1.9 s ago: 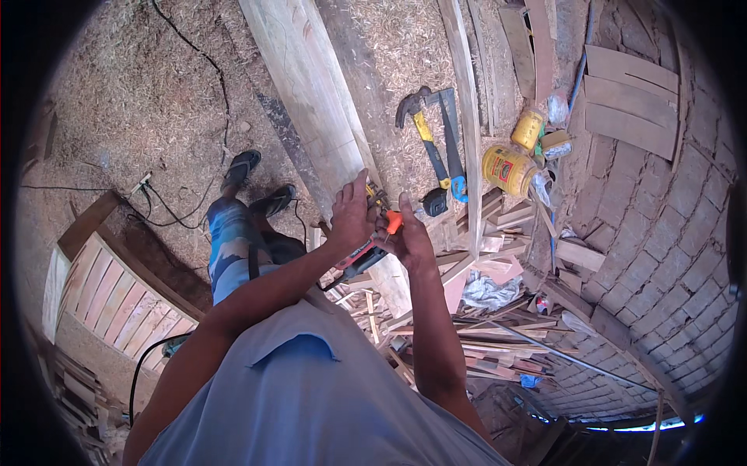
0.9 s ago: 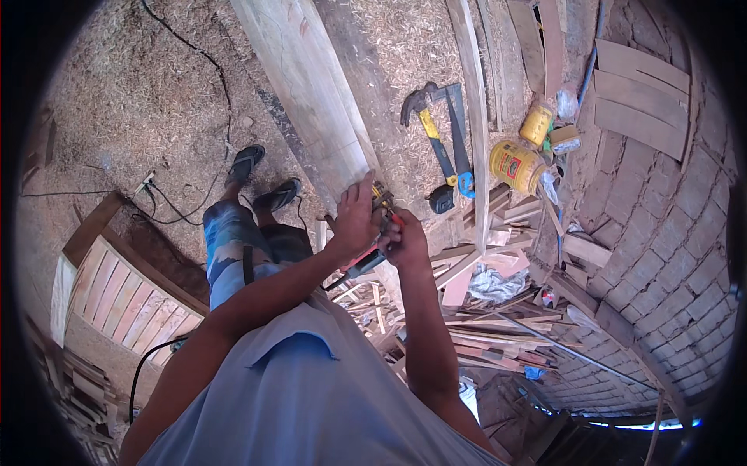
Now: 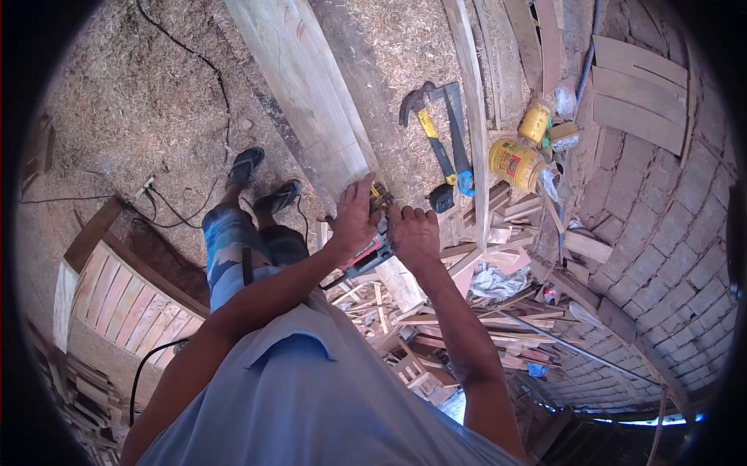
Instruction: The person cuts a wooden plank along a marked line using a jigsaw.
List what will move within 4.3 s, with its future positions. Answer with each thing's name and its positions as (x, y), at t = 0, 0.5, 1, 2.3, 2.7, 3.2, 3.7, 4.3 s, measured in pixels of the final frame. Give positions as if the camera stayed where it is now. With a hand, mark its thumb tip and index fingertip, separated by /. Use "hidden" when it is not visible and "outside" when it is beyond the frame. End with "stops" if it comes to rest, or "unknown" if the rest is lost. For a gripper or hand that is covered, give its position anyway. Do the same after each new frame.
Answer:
right hand: (396, 225)/(397, 218) (395, 205)/(388, 218) (409, 206)/(394, 214) (411, 218)/(410, 225) (398, 222)/(405, 221) (402, 210)/(385, 224) (394, 221)/(399, 216) (393, 221)/(399, 219)

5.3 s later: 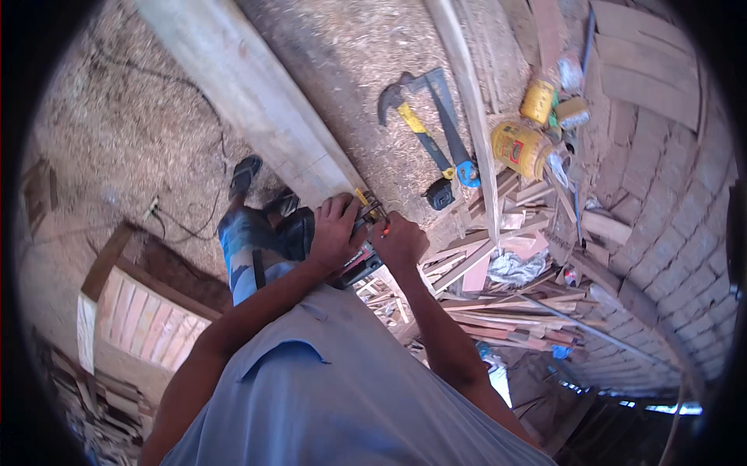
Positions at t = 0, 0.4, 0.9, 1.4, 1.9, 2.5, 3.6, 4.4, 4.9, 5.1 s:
red and black jigsaw: (360, 259) (348, 257) (337, 240) (364, 294) (359, 329) (362, 340) (359, 337) (337, 351) (339, 362) (349, 358)
orange T-handle hex key: (386, 230) (403, 203) (423, 174) stops
left hand: (363, 229)/(357, 198) (351, 224)/(345, 197) (340, 198)/(333, 181) (397, 258)/(391, 258) (390, 294)/(370, 317) (399, 308)/(381, 321) (382, 297)/(370, 311) (302, 261)/(286, 245) (303, 197)/(359, 184) (302, 182)/(356, 172)
right hand: (378, 222)/(387, 225) (378, 221)/(381, 221) (396, 209)/(399, 209) (369, 318)/(364, 299) (329, 343)/(350, 336) (334, 348)/(352, 346) (336, 355)/(352, 348) (334, 359)/(324, 356) (342, 368)/(331, 365) (353, 364)/(344, 360)

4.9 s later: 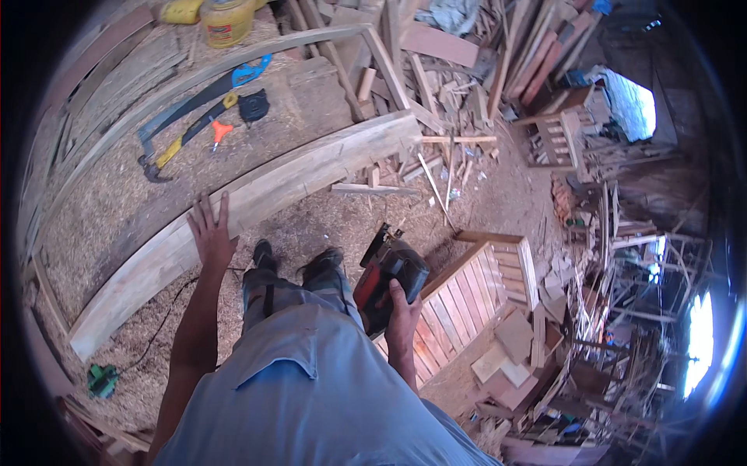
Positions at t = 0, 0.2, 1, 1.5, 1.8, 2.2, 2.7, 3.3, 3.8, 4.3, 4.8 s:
red and black jigsaw: (389, 277) (393, 262) (439, 212) (454, 196) (455, 198) (459, 186) (456, 151) (468, 137) (445, 126) (421, 126) (418, 129)
left hand: (233, 238)/(221, 193) (225, 235)/(213, 192) (255, 217)/(264, 223) (243, 207)/(249, 215) (233, 220)/(240, 227) (233, 218)/(242, 230) (328, 171)/(330, 174) (312, 183)/(315, 182) (288, 185)/(259, 224) (286, 162)/(250, 218) (292, 159)/(255, 216)
right hand: (395, 278)/(389, 287) (401, 264)/(397, 267) (444, 204)/(440, 215) (463, 202)/(459, 204) (465, 208)/(461, 205) (469, 198)/(467, 192) (472, 160)/(465, 152) (480, 141)/(470, 135) (463, 132)/(453, 124) (442, 132)/(429, 118) (439, 133)/(423, 117)

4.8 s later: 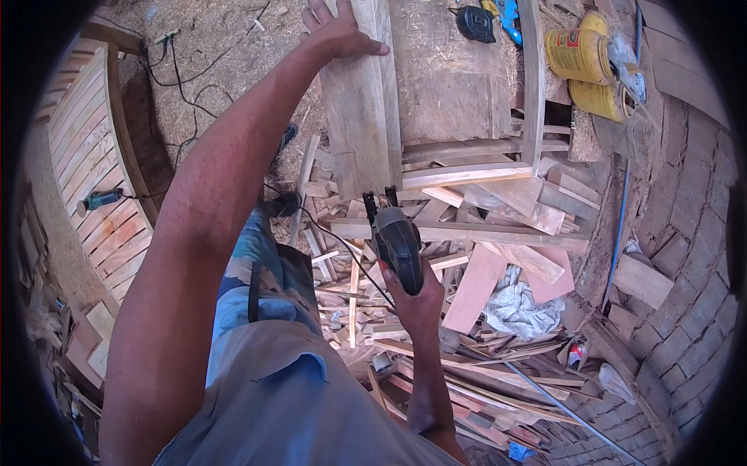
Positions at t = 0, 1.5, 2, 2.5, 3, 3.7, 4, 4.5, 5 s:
red and black jigsaw: (396, 242) (399, 247) (397, 245) (398, 245) (399, 245) (403, 240) (404, 240) (406, 237) (408, 233)
right hand: (387, 273)/(412, 252) (386, 278)/(411, 256) (388, 274)/(404, 267) (387, 274)/(404, 262) (389, 276)/(409, 258) (396, 273)/(416, 249) (398, 272)/(419, 246) (402, 270)/(421, 244) (407, 267)/(424, 239)

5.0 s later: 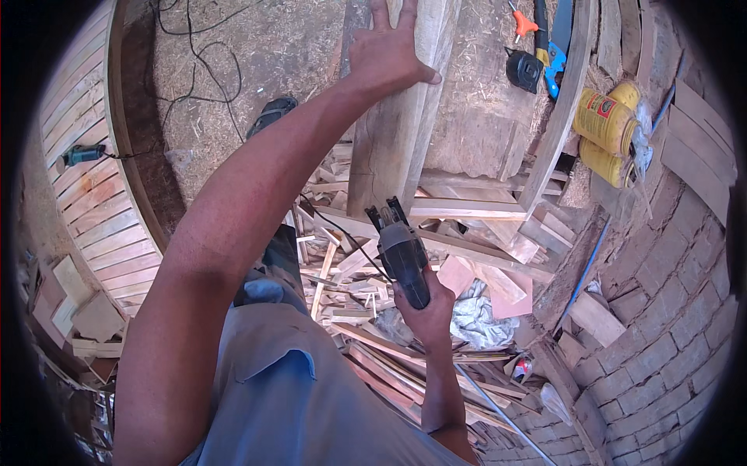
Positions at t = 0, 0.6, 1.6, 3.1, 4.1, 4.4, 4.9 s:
red and black jigsaw: (402, 253) (402, 251) (401, 248) (396, 243) (389, 241) stops
right hand: (396, 286)/(415, 261) (396, 287)/(414, 268) (397, 284)/(416, 265) (392, 278)/(410, 259) (379, 273)/(395, 266) (377, 272)/(391, 267) (371, 270)/(385, 266)

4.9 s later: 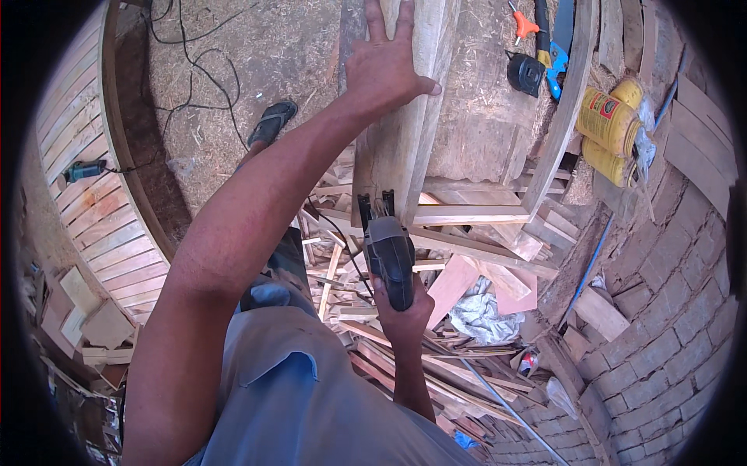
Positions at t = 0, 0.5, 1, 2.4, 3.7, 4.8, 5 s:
red and black jigsaw: (388, 250) (384, 250) (382, 249) (379, 246) (370, 244) (379, 236) (376, 235)
right hand: (376, 280)/(390, 274) (372, 279)/(386, 276) (369, 277)/(383, 274) (362, 276)/(381, 267) (350, 270)/(369, 266) (363, 264)/(383, 257) (360, 264)/(381, 258)

